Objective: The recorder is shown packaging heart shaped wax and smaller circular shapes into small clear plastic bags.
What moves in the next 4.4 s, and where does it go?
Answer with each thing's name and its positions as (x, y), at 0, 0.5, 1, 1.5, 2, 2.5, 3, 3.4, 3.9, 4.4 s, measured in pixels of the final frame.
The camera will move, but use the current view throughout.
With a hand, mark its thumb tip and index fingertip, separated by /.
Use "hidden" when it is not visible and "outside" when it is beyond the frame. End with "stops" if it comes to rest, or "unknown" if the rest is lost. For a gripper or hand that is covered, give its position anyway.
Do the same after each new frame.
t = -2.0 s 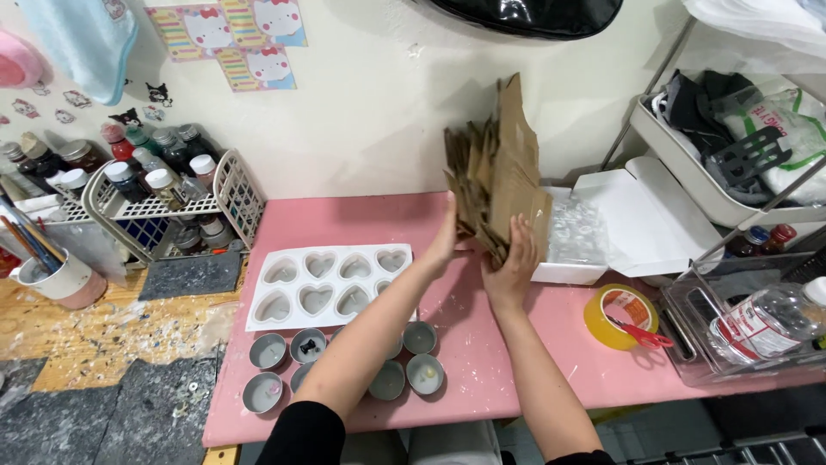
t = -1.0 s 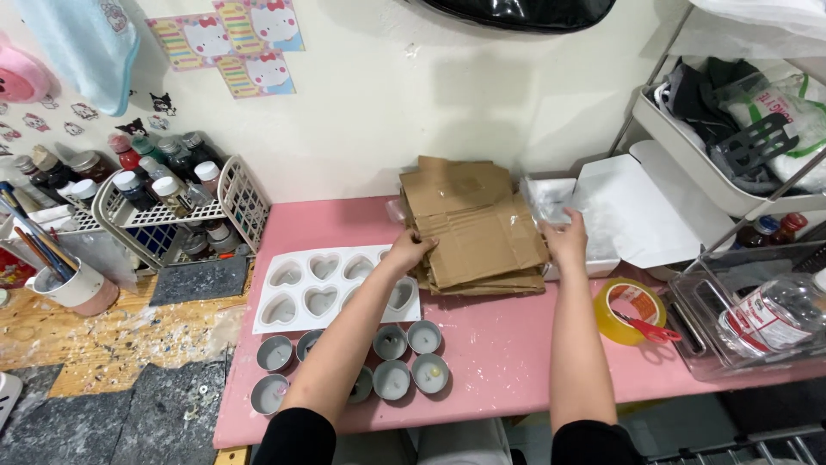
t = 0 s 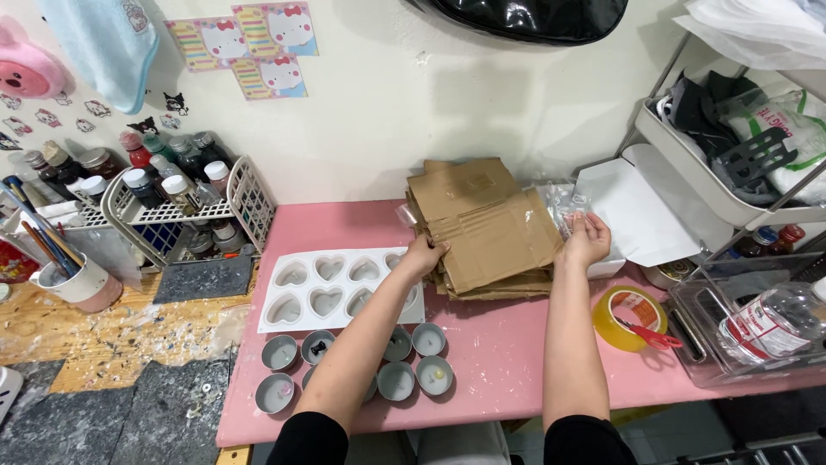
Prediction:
bunch of small clear plastic bags: (564, 209) (564, 210) (530, 210) (525, 214) (542, 224) (545, 212) (536, 212) (535, 228) (531, 210) (532, 215)
left hand: (448, 243)/(437, 244) (448, 238)/(438, 244) (455, 244)/(436, 231) (466, 230)/(451, 187) (510, 244)/(498, 215) (516, 242)/(501, 215) (526, 233)/(524, 224) (523, 229)/(525, 228) (532, 237)/(525, 228) (541, 249)/(524, 219)
right hand: (579, 213)/(589, 214) (583, 205)/(594, 202) (536, 218)/(538, 218) (535, 214)/(539, 208) (554, 208)/(553, 210) (557, 209)/(555, 209) (536, 214)/(543, 215) (551, 218)/(553, 225) (550, 213)/(550, 219) (556, 217)/(556, 219)

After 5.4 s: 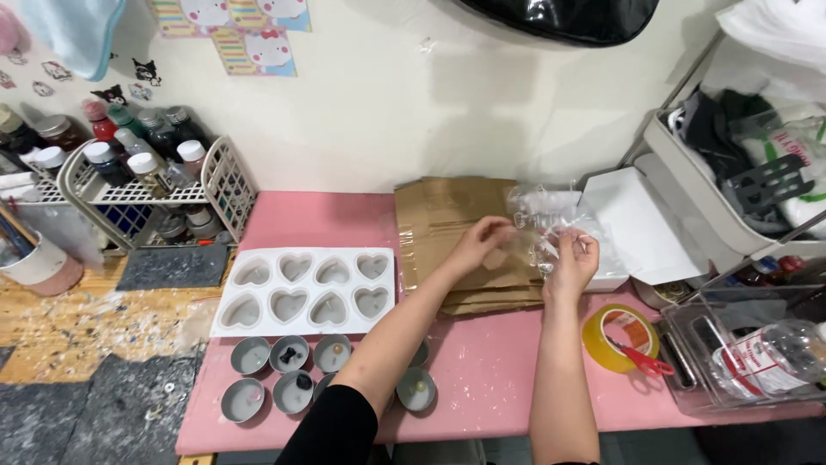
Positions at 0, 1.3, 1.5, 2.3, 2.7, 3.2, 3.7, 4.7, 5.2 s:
bunch of small clear plastic bags: (542, 230) (495, 247) (491, 256) (517, 243) hidden hidden hidden hidden hidden
small clear printed plastic bag: hidden hidden (465, 279) (441, 294) (465, 313) (429, 361) (376, 367) (375, 374) (377, 362)
left hand: (506, 232)/(510, 223) (461, 232)/(434, 190) (449, 246)/(451, 240) (411, 257)/(412, 254) (428, 269)/(428, 266) (438, 282)/(437, 280) (429, 284)/(429, 280) (410, 275)/(417, 268) (408, 282)/(410, 280)
right hand: (568, 232)/(576, 233) (521, 241)/(518, 242) (510, 246)/(507, 244) (525, 243)/(533, 228) (697, 295)/(693, 274) (729, 294)/(732, 299) (734, 287)/(743, 283) (442, 301)/(439, 287) (437, 304)/(433, 295)

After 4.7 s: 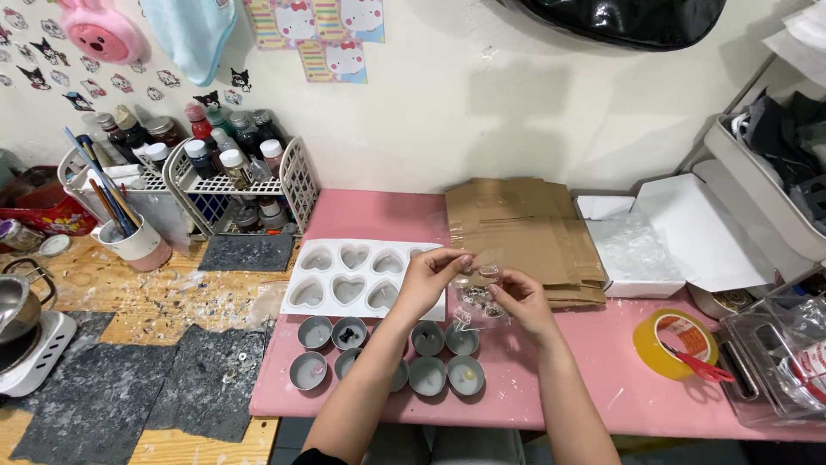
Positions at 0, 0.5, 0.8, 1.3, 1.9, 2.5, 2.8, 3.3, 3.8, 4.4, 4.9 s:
small clear printed plastic bag: (476, 293) (477, 285) (475, 286) (465, 269) (436, 282) (429, 266) (469, 266) (499, 254) (471, 253) stops
left hand: (465, 261)/(471, 256) (463, 267)/(464, 266) (465, 271)/(461, 270) (460, 296)/(460, 289) (477, 334)/(453, 290) (449, 304)/(450, 302) (433, 292)/(432, 272) (419, 306)/(416, 286) (415, 296)/(406, 279) (427, 266)/(414, 235) (430, 267)/(414, 233)
right hand: (492, 290)/(490, 277) (487, 292)/(484, 283) (487, 295)/(489, 294) (477, 313)/(481, 306) (472, 293)/(475, 288) (491, 285)/(487, 265) (509, 271)/(508, 266) (521, 255)/(537, 233) (453, 263)/(453, 258) (437, 237)/(447, 245) (441, 240)/(445, 245)

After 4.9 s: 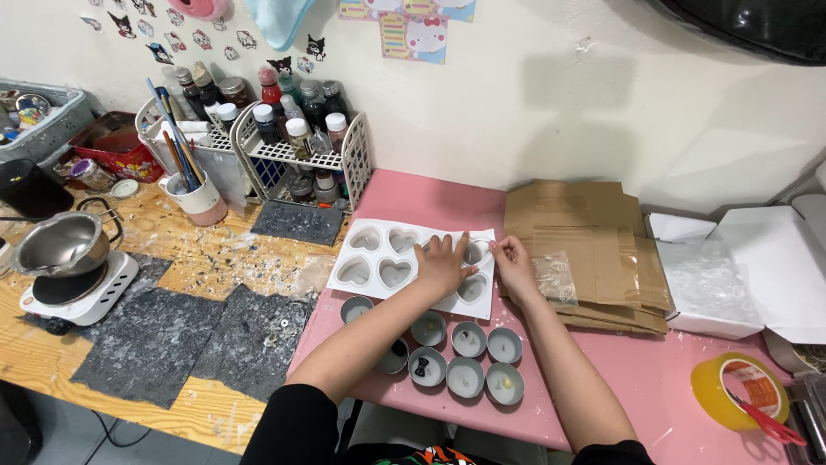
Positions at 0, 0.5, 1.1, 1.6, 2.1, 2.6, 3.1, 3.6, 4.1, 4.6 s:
small clear printed plastic bag: (555, 279) (555, 279) (559, 293) (562, 301) (565, 298) (563, 307) (591, 305) (615, 331) (624, 332) (613, 318)
grey heart-shaped wax piece: (474, 252) (481, 258) (504, 268) (573, 266) (579, 274) (582, 273) (581, 268) (588, 276) (589, 299) (563, 306)
left hand: (477, 270)/(465, 232) (476, 266)/(468, 253) (503, 250)/(503, 245) (524, 285)/(528, 271) (529, 282)/(539, 265) (534, 292)/(527, 275) (536, 287)/(537, 279) (539, 309)/(542, 300) (541, 309)/(544, 301) (536, 301)/(538, 292)
right hand: (492, 243)/(495, 250) (490, 248)/(497, 236) (513, 260)/(502, 256) (581, 269)/(575, 266) (585, 269)/(577, 270) (588, 270)/(577, 268) (589, 268)/(582, 268) (587, 283)/(591, 271) (576, 291)/(576, 277) (577, 292)/(571, 273)

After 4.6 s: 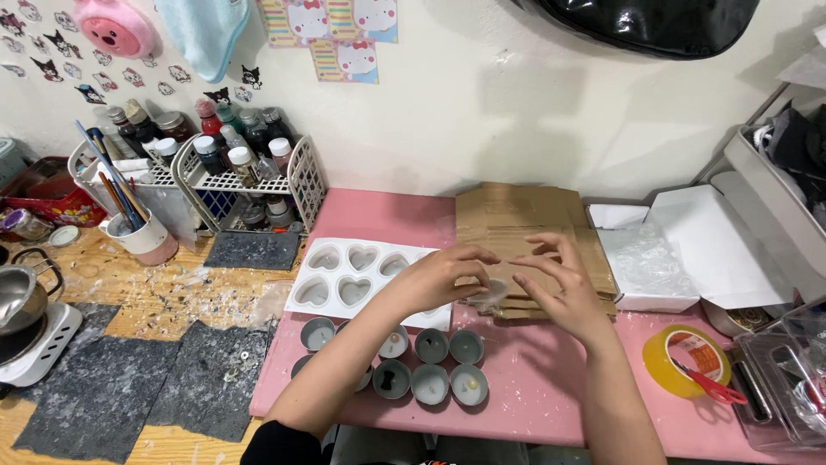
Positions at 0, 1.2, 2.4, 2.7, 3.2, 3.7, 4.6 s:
small clear printed plastic bag: (488, 293) (466, 306) (482, 311) (485, 314) (481, 308) (487, 327) (525, 361)
grey heart-shaped wax piece: (488, 292) (465, 306) (482, 315) (486, 316) (481, 311) (488, 328) (527, 361)
left hand: (484, 292)/(484, 283) (469, 298)/(474, 290) (461, 278)/(467, 275) (457, 283)/(471, 279) (475, 293)/(470, 281) (473, 297)/(471, 288) (450, 349)/(450, 330)
right hand: (519, 279)/(513, 261) (484, 309)/(476, 295) (506, 285)/(503, 275) (514, 290)/(502, 284) (500, 302)/(499, 290) (508, 309)/(507, 294) (637, 303)/(638, 295)

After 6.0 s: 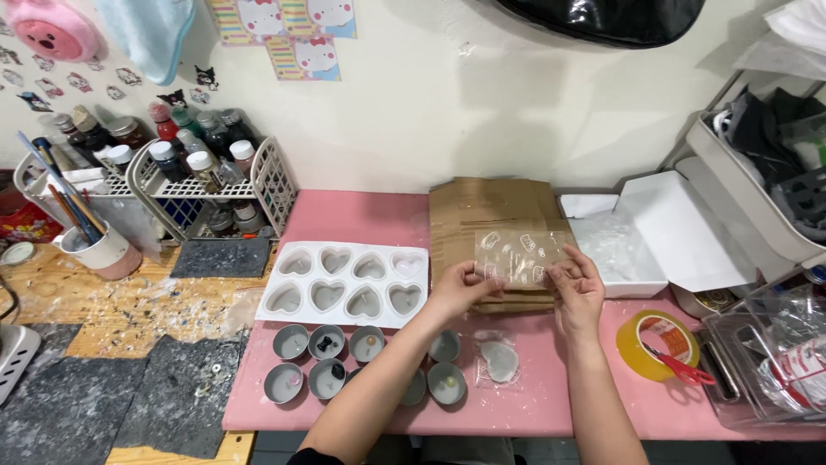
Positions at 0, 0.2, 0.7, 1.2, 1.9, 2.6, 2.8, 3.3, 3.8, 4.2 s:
small clear printed plastic bag: (519, 257) (500, 258) (450, 275) (421, 279) (429, 291) (421, 290) (424, 294) (411, 294) (377, 289) (388, 283)
left hand: (497, 283)/(493, 280) (491, 275)/(472, 237) (440, 283)/(433, 234) (414, 290)/(392, 248) (410, 293)/(414, 285) (404, 296)/(394, 271) (404, 302)/(395, 271) (402, 305)/(407, 289) (382, 258)/(388, 269) (389, 268)/(395, 278)
right hand: (556, 270)/(570, 246) (544, 265)/(549, 245) (469, 275)/(475, 244) (441, 277)/(435, 263) (449, 273)/(430, 260) (438, 283)/(428, 273) (435, 283)/(423, 280) (423, 291)/(420, 273) (418, 287)/(429, 305) (420, 270)/(431, 277)

